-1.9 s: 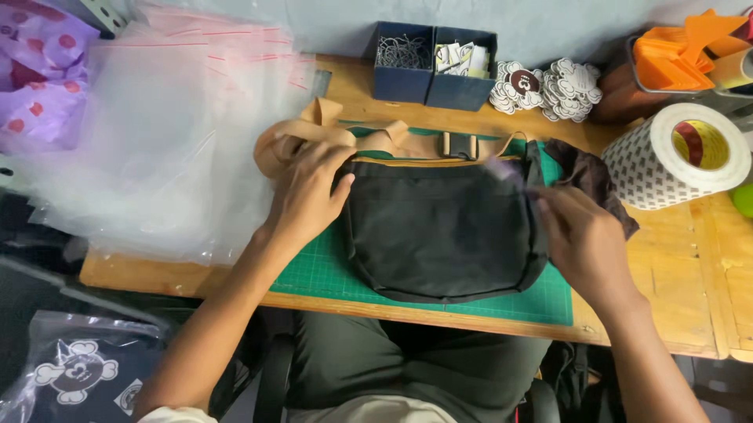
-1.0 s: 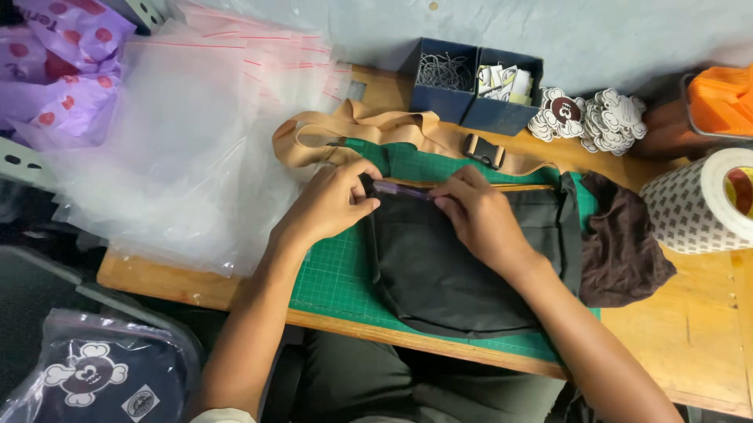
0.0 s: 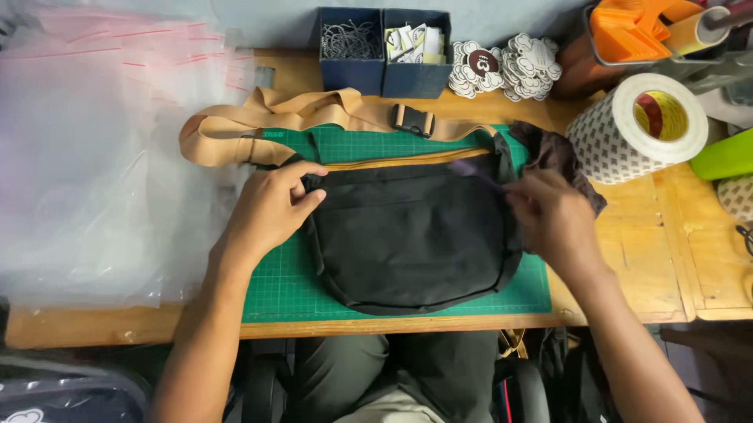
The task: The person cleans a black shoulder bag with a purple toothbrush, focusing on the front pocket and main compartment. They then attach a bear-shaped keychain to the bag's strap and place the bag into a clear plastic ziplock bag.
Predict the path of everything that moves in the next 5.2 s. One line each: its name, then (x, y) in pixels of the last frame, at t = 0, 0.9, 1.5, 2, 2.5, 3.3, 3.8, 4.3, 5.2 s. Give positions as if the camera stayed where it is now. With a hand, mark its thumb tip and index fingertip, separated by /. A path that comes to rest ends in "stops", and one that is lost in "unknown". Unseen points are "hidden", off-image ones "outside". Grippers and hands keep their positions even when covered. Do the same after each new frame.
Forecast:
black shoulder bag with tan strap: (412, 231) (421, 216) (421, 213) (418, 215) (417, 205) (420, 200) (417, 206) stops
purple toothbrush: (504, 188) (387, 147) (395, 244) (428, 147) (414, 188) (433, 246) (471, 186) (513, 210) (494, 264)
left hand: (315, 199)/(326, 176) (313, 178)/(315, 156) (311, 180)/(324, 184) (318, 199)/(331, 177) (316, 185)/(327, 166) (371, 284)/(360, 185) (375, 283)/(364, 185) (378, 274)/(364, 184) (411, 298)/(414, 199)
right hand: (508, 198)/(509, 190) (399, 153)/(393, 147) (405, 235)/(398, 242) (439, 158)/(435, 149) (426, 192)/(421, 186) (439, 250)/(438, 243) (475, 194)/(476, 185) (531, 213)/(528, 214) (514, 262)/(502, 263)

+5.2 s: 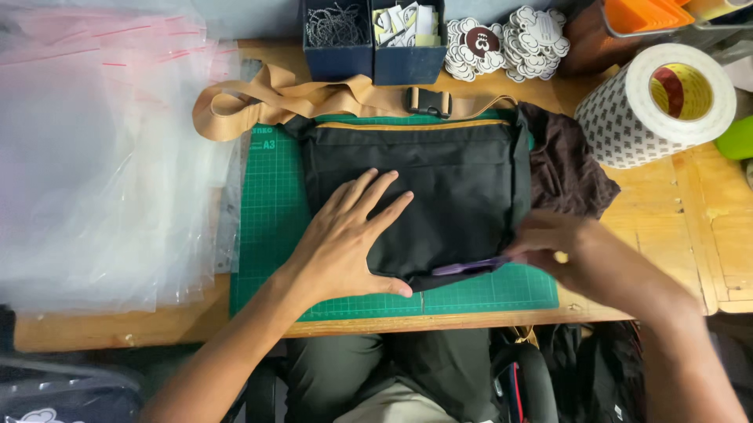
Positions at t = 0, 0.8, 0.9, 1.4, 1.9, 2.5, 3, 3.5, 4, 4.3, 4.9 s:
black shoulder bag with tan strap: (414, 202) (399, 203) (398, 203) (398, 204) (397, 206) (396, 206) (395, 206) (394, 205) (396, 205) (397, 203) (395, 197)
purple toothbrush: (497, 261) (487, 256) (506, 235) (553, 149) (457, 167) (408, 176) (526, 159) (555, 190) (570, 167) (541, 143) (552, 140)
left hand: (409, 297)/(410, 195) (378, 295)/(392, 195) (376, 295)/(392, 194) (375, 297)/(395, 200) (377, 298)/(394, 209) (378, 299)/(393, 208) (397, 293)/(391, 209) (406, 275)/(388, 208) (402, 276)/(405, 203) (468, 282)/(442, 242) (473, 272)/(450, 232)
right hand: (518, 258)/(505, 260) (503, 252)/(495, 254) (526, 232)/(524, 235) (580, 160)/(572, 152) (464, 174)/(466, 169) (413, 174)/(416, 176) (542, 171)/(543, 163) (580, 200)/(571, 197) (597, 181)/(592, 177) (557, 146)/(559, 143) (566, 148)/(567, 144)

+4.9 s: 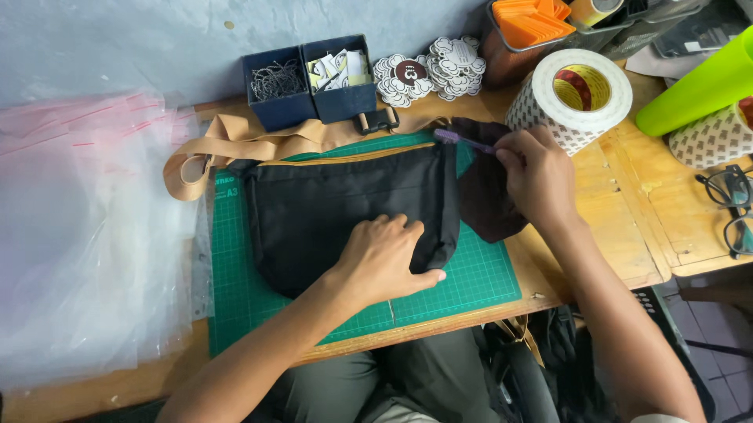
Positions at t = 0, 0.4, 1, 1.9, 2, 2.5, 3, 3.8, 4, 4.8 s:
black shoulder bag with tan strap: (353, 222) (355, 223) (353, 209) (344, 252) (341, 254) (349, 306) stops
purple toothbrush: (491, 149) (514, 179) (537, 187) stops
left hand: (435, 280)/(410, 247) (443, 286)/(398, 261) (421, 206)/(412, 200) (274, 165)/(258, 148) (273, 162)/(258, 153) (296, 196)/(268, 180) (225, 189)/(204, 179) (121, 173)/(113, 159) (137, 171)/(131, 163) (276, 184)/(271, 140)
right hand: (500, 154)/(500, 150) (537, 186)/(519, 186) (503, 195)/(494, 194) (401, 168)/(405, 160) (391, 179)/(398, 170) (388, 228)/(379, 201) (433, 170)/(441, 154) (460, 143)/(458, 135) (471, 144)/(463, 135) (353, 169)/(340, 156)

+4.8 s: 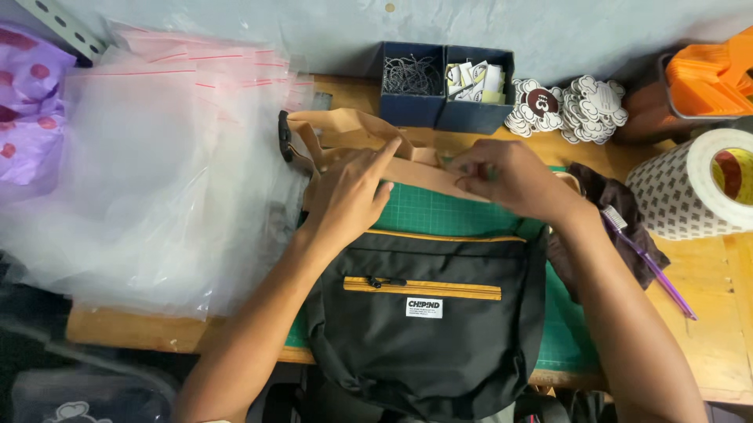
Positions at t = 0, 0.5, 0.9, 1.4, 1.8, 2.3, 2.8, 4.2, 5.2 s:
left hand: (384, 181)/(396, 136) (406, 220)/(412, 211) (385, 211)/(365, 201) (394, 218)/(393, 206) (390, 179)/(383, 182) (404, 197)/(381, 187) (391, 206)/(407, 211) (406, 188)/(414, 174) (390, 208)/(386, 207)
right hand: (465, 187)/(455, 170) (433, 178)/(410, 163) (458, 187)/(464, 180) (461, 215)/(462, 191) (470, 215)/(448, 187) (458, 232)/(441, 199) (473, 204)/(442, 182) (449, 203)/(445, 202) (469, 169)/(470, 162)

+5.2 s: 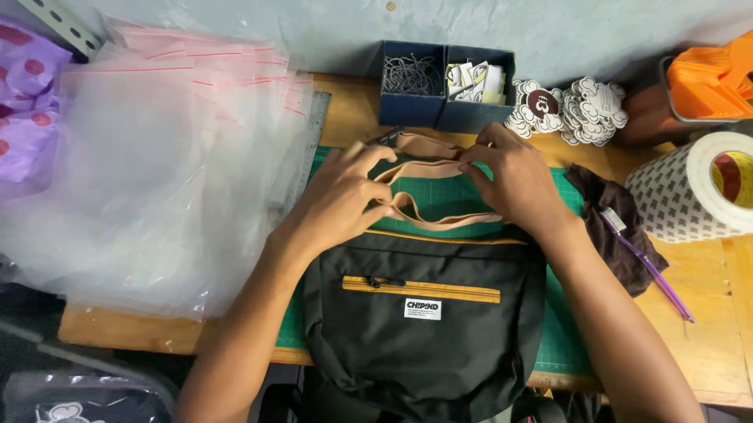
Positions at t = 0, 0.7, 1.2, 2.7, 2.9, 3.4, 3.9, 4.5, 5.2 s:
black shoulder bag with tan strap: (424, 321) (425, 322) (425, 319) (430, 308) (428, 299) (428, 298) (427, 298) (424, 298) (428, 289)
left hand: (388, 210)/(384, 209) (388, 205)/(377, 206) (394, 204)/(381, 200) (392, 166)/(391, 170) (386, 174)/(397, 179) (379, 187)/(382, 179) (393, 204)/(382, 186) (369, 181)/(364, 187) (409, 206)/(414, 201)
right hand: (468, 171)/(469, 163) (473, 213)/(477, 201) (476, 194)/(489, 188) (487, 191)/(492, 179) (479, 197)/(483, 183) (483, 202)/(493, 190) (481, 202)/(488, 181) (445, 201)/(440, 171) (449, 199)/(449, 177)

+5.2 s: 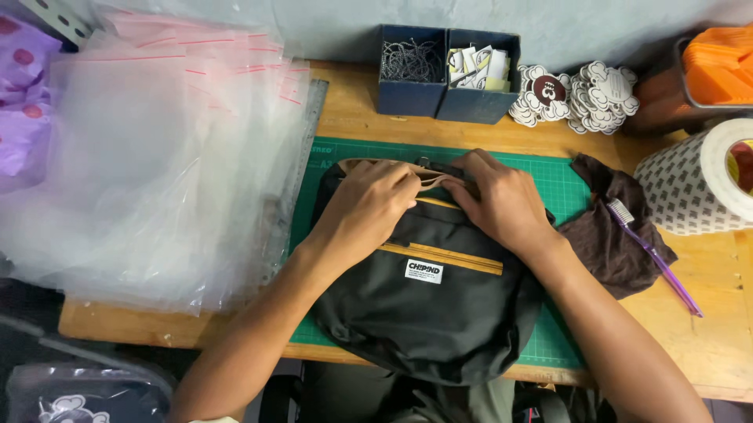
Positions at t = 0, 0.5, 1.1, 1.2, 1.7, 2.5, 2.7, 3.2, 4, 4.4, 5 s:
black shoulder bag with tan strap: (428, 282) (443, 286) (435, 293) (434, 291) (440, 277) (426, 257) (424, 264) (426, 256) (427, 215) (427, 213) (423, 218)
left hand: (409, 197)/(414, 192) (445, 220)/(445, 208) (433, 209)/(416, 185) (404, 206)/(384, 188) (402, 191)/(398, 197) (415, 196)/(431, 166) (418, 246)/(432, 205) (414, 237)/(420, 195) (425, 213)/(420, 159) (439, 214)/(423, 159) (436, 224)/(423, 164)
right hand: (451, 189)/(451, 167) (464, 212)/(471, 209) (454, 281)/(503, 271) (447, 280)/(502, 268) (466, 225)/(503, 234) (453, 194)/(447, 153) (418, 244)/(427, 187) (425, 241)/(432, 197) (417, 231)/(431, 170) (499, 166)/(505, 136) (506, 155)/(500, 152)

